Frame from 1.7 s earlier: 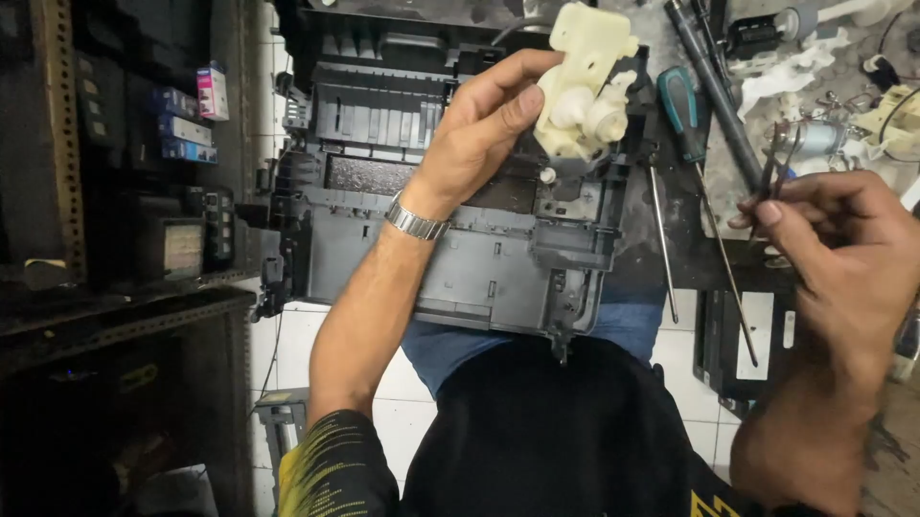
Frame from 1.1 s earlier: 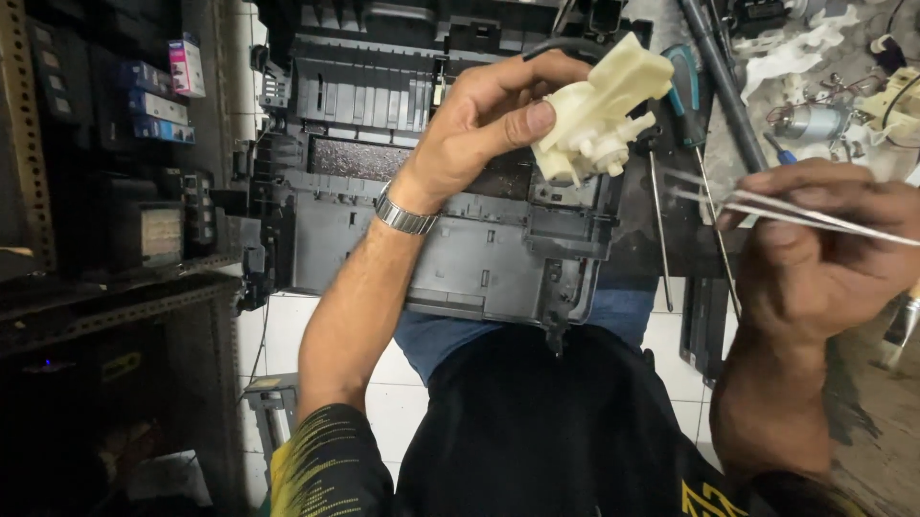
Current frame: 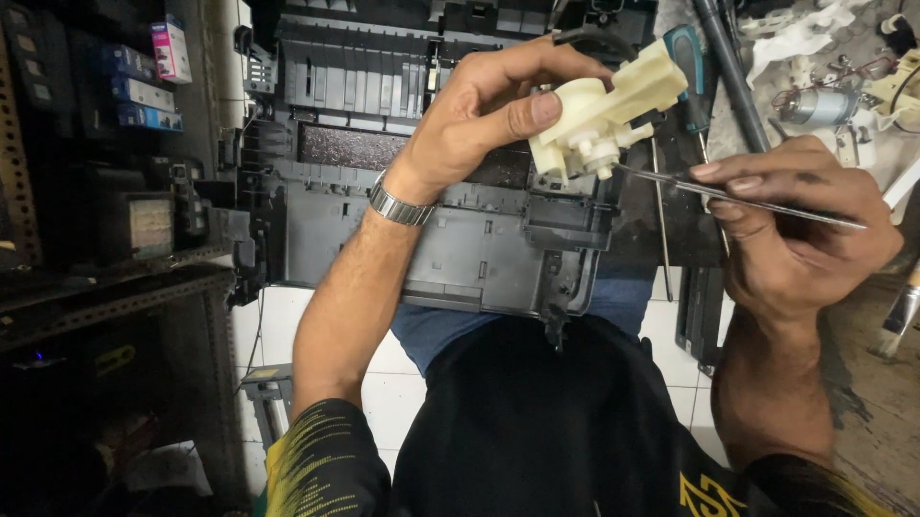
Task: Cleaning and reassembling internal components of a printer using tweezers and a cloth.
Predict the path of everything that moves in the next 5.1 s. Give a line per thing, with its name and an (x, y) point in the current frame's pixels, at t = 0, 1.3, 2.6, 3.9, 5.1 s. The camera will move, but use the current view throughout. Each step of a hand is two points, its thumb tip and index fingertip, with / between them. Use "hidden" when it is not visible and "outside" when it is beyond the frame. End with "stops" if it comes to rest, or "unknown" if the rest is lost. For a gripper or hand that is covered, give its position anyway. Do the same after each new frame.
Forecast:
cream plastic gear assembly: (604, 113) (602, 101) (602, 133) (563, 12) (534, 16)
metal tweezers: (743, 200) (742, 166) (736, 217) (792, 175) (749, 188)
left hand: (555, 105)/(605, 78) (555, 92)/(597, 71) (554, 119)/(607, 91) (503, 33)/outside (462, 14)/outside
right hand: (703, 188)/(741, 185) (737, 171)/(754, 160) (716, 222)/(754, 209) (784, 179)/(816, 172) (745, 181)/(756, 181)

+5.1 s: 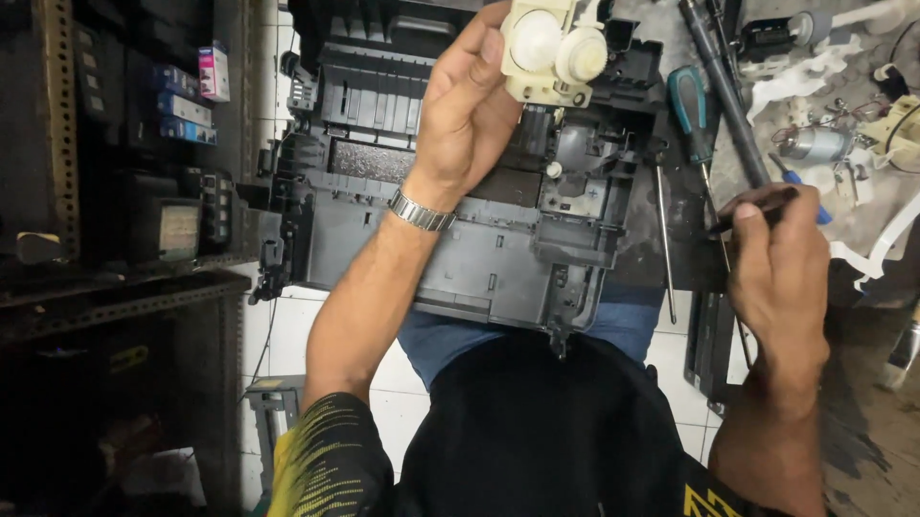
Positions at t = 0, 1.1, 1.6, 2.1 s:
cream plastic gear assembly: (555, 49) (536, 31) (675, 83) (715, 129)
metal tweezers: (750, 211) (689, 231) stops
left hand: (492, 45)/(524, 5) (470, 33)/outside (621, 99)/(640, 31) (652, 142)/(706, 95)
right hand: (748, 206)/(758, 207) (709, 198)/(727, 183) (795, 189)/(826, 145) (781, 136)/(802, 61)

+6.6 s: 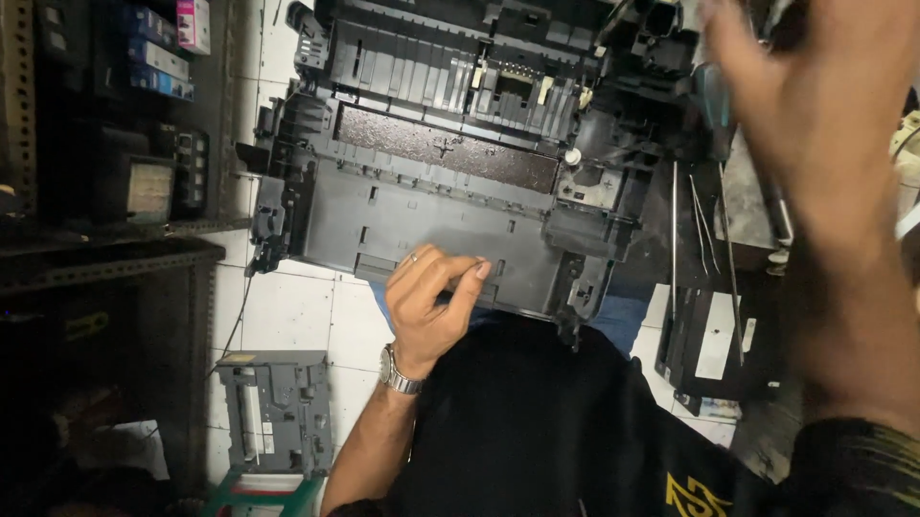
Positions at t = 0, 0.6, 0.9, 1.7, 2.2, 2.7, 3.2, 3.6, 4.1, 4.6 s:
small white gear: (572, 157) (572, 157) (566, 159) (569, 156) (581, 158) (684, 193) (688, 221) (671, 208) (633, 188) (614, 182)
left hand: (484, 263)/(479, 268) (476, 265)/(471, 274) (470, 263)/(468, 275) (477, 264)/(470, 274) (474, 264)/(470, 273) (562, 262)/(559, 259) (693, 246)/(717, 202) (671, 226)/(688, 187) (623, 194)/(634, 171) (600, 172)/(621, 200)
right hand: (683, 36)/(722, 45) (570, 178)/(598, 174) (571, 176)/(593, 165) (572, 178)/(590, 157) (580, 172)/(602, 160) (689, 207)/(663, 182) (684, 219)/(656, 208) (669, 224)/(655, 218) (718, 235)/(705, 223) (874, 182)/(884, 180)

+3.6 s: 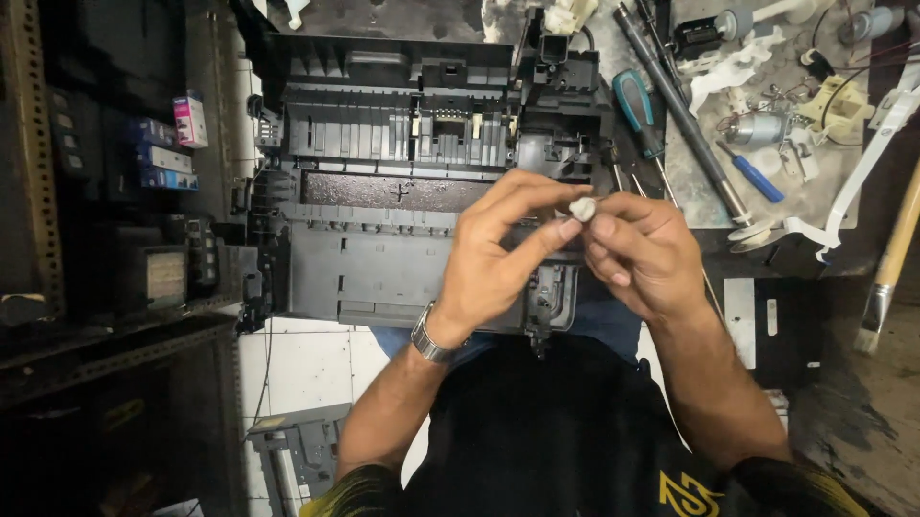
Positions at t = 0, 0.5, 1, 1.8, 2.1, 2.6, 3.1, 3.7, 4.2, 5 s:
small white gear: (582, 208) (543, 196) (524, 195) (538, 198) (561, 198) (560, 208) (567, 215) (559, 199) (556, 194) (565, 189)
crumpled white cloth: (732, 69) (732, 69) (732, 69) (803, 31) (610, 195) (584, 197) (589, 218) (587, 244) (576, 203) (583, 200)
left hand: (576, 224)/(582, 188) (533, 203)/(546, 181) (511, 188)/(538, 209) (535, 215)/(540, 182) (557, 218)/(560, 180) (558, 224)/(560, 194) (562, 227)/(566, 204) (550, 200)/(555, 181) (552, 195)/(554, 173) (560, 198)/(551, 178)
right hand: (598, 222)/(585, 219) (639, 224)/(629, 215) (789, 149)/(799, 145) (848, 32)/(825, 63) (650, 212)/(661, 197) (592, 216)/(587, 204) (579, 221)/(593, 203) (609, 186)/(615, 180) (567, 203)/(585, 187) (578, 199)/(587, 196)

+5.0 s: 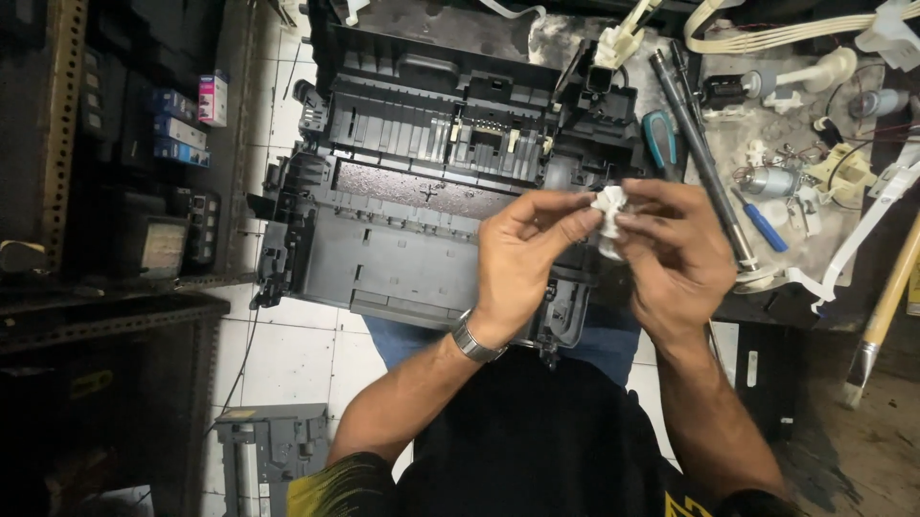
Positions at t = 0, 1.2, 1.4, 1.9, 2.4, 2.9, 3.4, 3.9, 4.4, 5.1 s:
small white gear: (601, 205) (595, 208) (599, 209) (596, 213) (557, 191) (614, 229) (677, 216) (756, 180) (785, 105) hidden
crumpled white cloth: (611, 220) (596, 241) (605, 242) (595, 244) (695, 196) (693, 171) stops
left hand: (594, 213)/(587, 194) (587, 211)/(591, 194) (593, 215)/(594, 198) (597, 215)/(595, 197) (549, 196)/(555, 177) (595, 231)/(608, 215) (568, 247)/(579, 232) (515, 276)/(480, 306) (483, 270)/(483, 280) (486, 270)/(484, 260)
right hand: (611, 217)/(620, 214) (587, 225)/(610, 203) (597, 218)/(616, 204) (602, 217)/(613, 218) (704, 174)/(719, 155) (611, 243)/(631, 214) (662, 220)/(696, 207) (742, 188)/(769, 170) (770, 121)/(797, 97) (746, 152)/(769, 124)

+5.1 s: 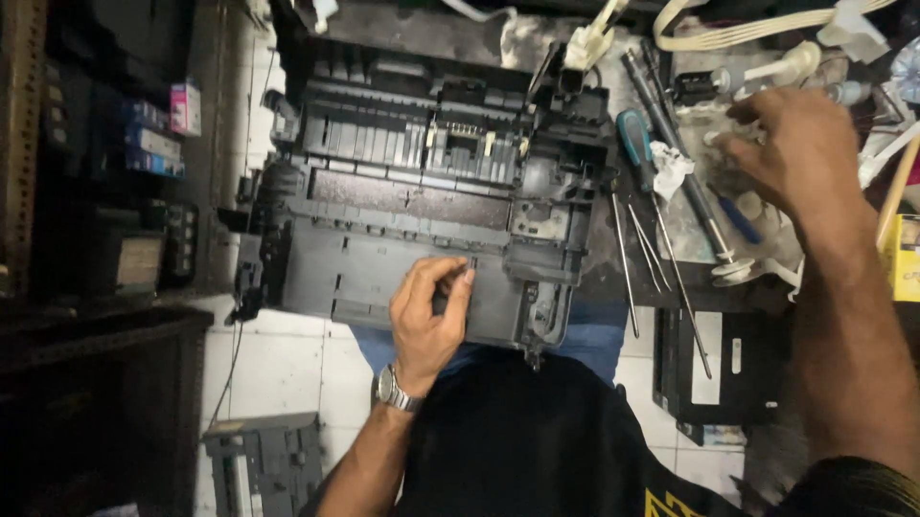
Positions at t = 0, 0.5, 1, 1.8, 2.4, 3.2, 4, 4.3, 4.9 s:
metal tweezers: (647, 248) (647, 248) (647, 248) (647, 248) (639, 230) (737, 245) (578, 187) (544, 196) (512, 211)
crumpled white cloth: (668, 169) (665, 171) (622, 213) (472, 208) (499, 209) (466, 206) (446, 197) (463, 200) (480, 212)
left hand: (466, 274)/(463, 264) (469, 283)/(464, 279) (485, 293)/(481, 276) (457, 225)/(465, 214) (462, 234)/(493, 216) (471, 242)/(473, 213) (450, 236)/(452, 206) (467, 252)/(473, 214) (461, 273)/(465, 232)
right hand: (718, 145)/(740, 116) (680, 171)/(671, 161) (638, 199)/(633, 178) (647, 217)/(647, 200) (641, 252)/(657, 244) (797, 273)/(774, 278) (611, 197)/(603, 194) (571, 219)/(560, 191) (535, 223)/(527, 211)

